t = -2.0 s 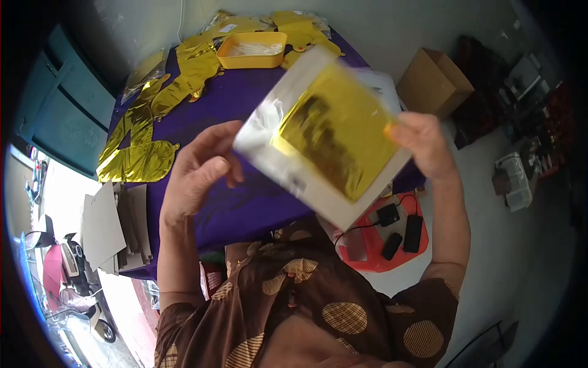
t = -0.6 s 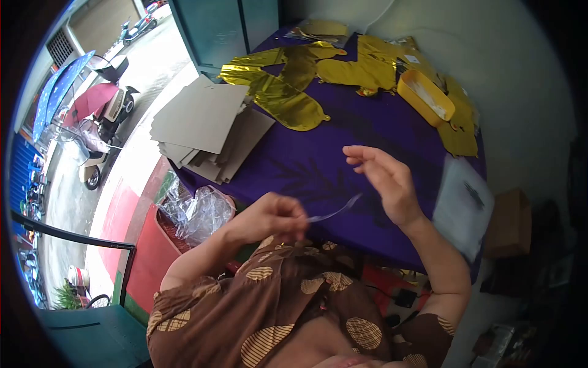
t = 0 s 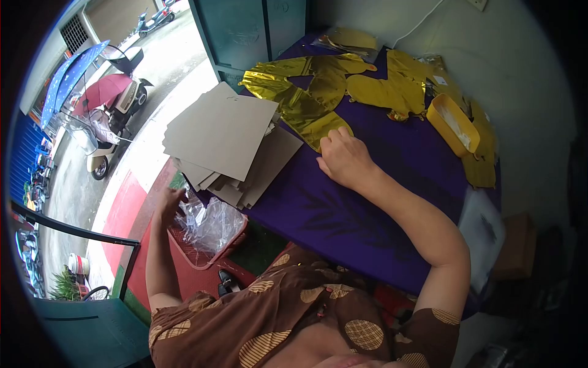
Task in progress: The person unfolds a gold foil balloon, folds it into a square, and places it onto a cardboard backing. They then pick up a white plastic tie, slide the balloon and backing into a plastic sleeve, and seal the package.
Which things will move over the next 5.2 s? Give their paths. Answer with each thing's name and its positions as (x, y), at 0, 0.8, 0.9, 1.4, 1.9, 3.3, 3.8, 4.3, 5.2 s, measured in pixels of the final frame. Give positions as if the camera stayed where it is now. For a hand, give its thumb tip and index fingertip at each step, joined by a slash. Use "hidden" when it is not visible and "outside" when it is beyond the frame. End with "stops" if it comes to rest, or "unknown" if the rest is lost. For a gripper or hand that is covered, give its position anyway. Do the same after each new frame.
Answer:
gold foil letter A balloon: (308, 95) (307, 89) (309, 89) (316, 95) (317, 96) (320, 97) (314, 65) (473, 42) (377, 198)
left hand: (182, 192)/(182, 202) (244, 81)/(244, 80) (269, 88)/(267, 88) (295, 110)/(299, 114) (288, 108)/(301, 116) (300, 125)/(297, 120) (305, 120)/(294, 97) (306, 123)/(298, 78) (350, 138)/(344, 129)
right hand: (324, 160)/(328, 151) (327, 127)/(329, 128) (324, 126)/(328, 127) (321, 115)/(328, 123) (317, 118)/(327, 122) (328, 81)/(336, 95) (339, 37)/(339, 41) unknown

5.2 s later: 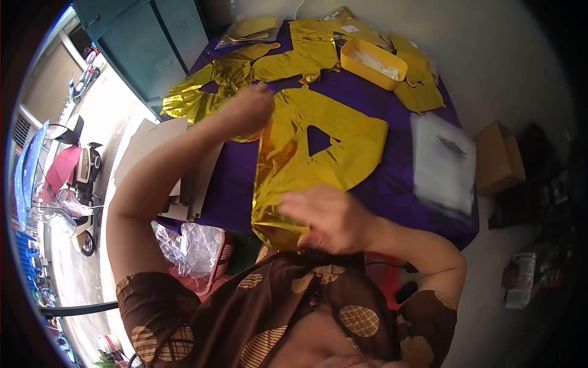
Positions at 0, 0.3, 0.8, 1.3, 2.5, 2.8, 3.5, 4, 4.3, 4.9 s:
gold foil letter A balloon: (314, 161) (319, 153) (334, 150) (338, 161) (321, 159) stops
gold foil letter balloon: (301, 55) (301, 55) (301, 55) (301, 55) (301, 55) (302, 50) (295, 51) (291, 52) (290, 52) (288, 56)
left hand: (266, 118)/(258, 112) (316, 180)/(309, 137) (304, 187)/(319, 129) (299, 196)/(329, 134) (242, 24)/(245, 21) (242, 51)/(245, 53) (258, 68)/(260, 74) (259, 65)/(260, 70) (258, 62)/(261, 72) (258, 69)/(257, 71)
right hand: (295, 240)/(290, 210) (385, 125)/(385, 108) (398, 143)/(403, 149) (373, 154)/(373, 135) (277, 78)/(277, 76) (278, 69)/(279, 69) (281, 62)/(283, 64) (274, 69)/(274, 71) (274, 72)/(276, 72) (282, 57)/(287, 61)

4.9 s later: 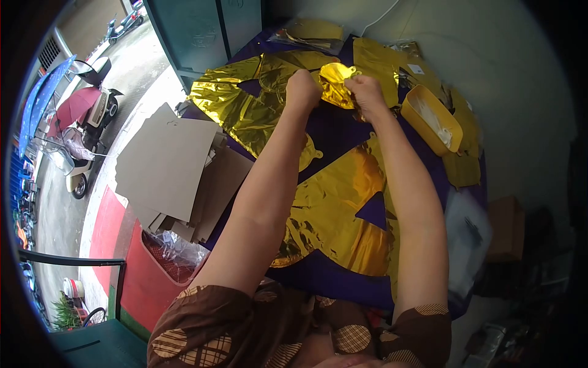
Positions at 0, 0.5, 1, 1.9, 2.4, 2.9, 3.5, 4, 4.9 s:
gold foil letter balloon: (349, 81) (385, 57) (432, 54) (410, 234) (387, 256) (370, 247) (360, 232) (355, 236) (355, 235)
white plastic tie: hidden hidden hidden hidden (463, 216) (463, 216) (457, 156) hidden hidden
left hand: (313, 85)/(310, 87) (373, 94)/(370, 90) (378, 96)/(377, 69) (351, 178)/(383, 150) (304, 292)/(334, 289) (290, 281)/(299, 282) (276, 277)/(286, 274) (271, 279)/(278, 278) (271, 277)/(281, 275)
right hand: (343, 80)/(347, 87) (399, 45)/(398, 48) (469, 47)/(467, 43) (361, 293)/(365, 296) (323, 316)/(327, 313) (424, 231)/(428, 212) (467, 132)/(462, 124) (406, 255)/(410, 235) (412, 253)/(415, 232)

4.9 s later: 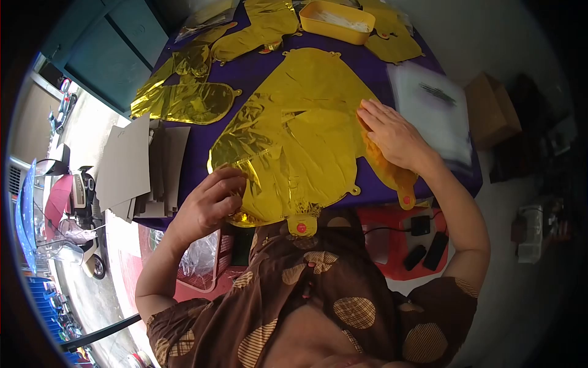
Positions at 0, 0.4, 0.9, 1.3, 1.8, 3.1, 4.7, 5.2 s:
gold foil letter balloon: (392, 39) (392, 39) (392, 39) (392, 39) (392, 39) (394, 32) hidden outside
left hand: (234, 209)/(236, 200) (235, 206)/(234, 197) (232, 205)/(233, 196) (218, 206)/(240, 167) (294, 161)/(310, 130) (386, 72)/(380, 61) unknown
right hand: (374, 133)/(364, 111) (373, 132)/(365, 110) (374, 131)/(365, 110) (372, 132)/(365, 110) (398, 86)/(398, 81) (402, 7)/(403, 6) unknown

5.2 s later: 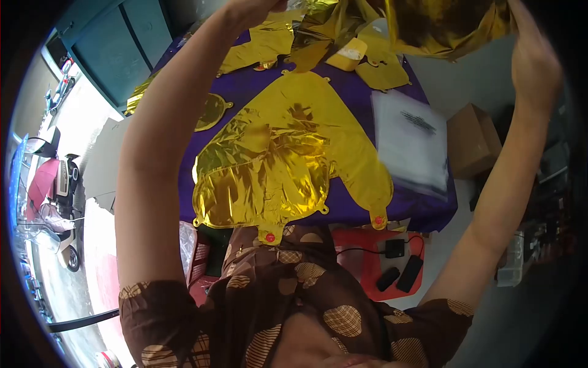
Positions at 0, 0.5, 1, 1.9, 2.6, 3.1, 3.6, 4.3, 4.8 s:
gold foil letter balloon: (395, 23) (318, 137) (313, 144) (296, 156) (298, 158) (294, 155) (286, 156) (272, 161) (273, 160)
left hand: outside (264, 83)/(278, 85) (274, 98)/(285, 93) (271, 94)/(281, 91) (272, 100)/(280, 97) (270, 102)/(280, 99) (269, 101)/(281, 97) (177, 201)/(182, 217) (205, 214)/(213, 220)

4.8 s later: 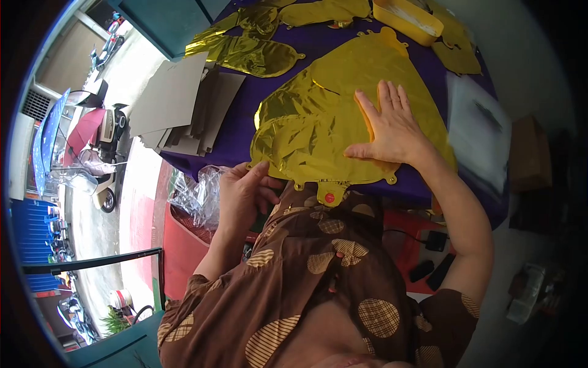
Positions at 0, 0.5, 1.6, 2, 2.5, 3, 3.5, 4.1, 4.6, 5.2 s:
gold foil letter A balloon: (289, 97) (289, 97) (289, 97) (289, 97) (289, 97) (289, 97) (305, 104) (304, 101) (370, 112) (371, 119)
gold foil letter balloon: (345, 118) (353, 116) (368, 108) (367, 108) (365, 102) (365, 100) (371, 102) (376, 99) (404, 96) (405, 97)
left hand: (263, 161)/(270, 169) (275, 163)/(279, 150) (334, 157)/(350, 141) (335, 161)/(348, 139) (335, 161)/(345, 142) (334, 161)/(346, 139) (280, 93)/(268, 87) (301, 77)/(294, 80) (345, 57)/(348, 60) (365, 115)/(368, 73)
right hand: (346, 156)/(363, 90) (348, 153)/(364, 90) (380, 129)/(362, 90) (364, 146)/(363, 90) (370, 120)/(384, 80) (349, 139)/(361, 97) unknown

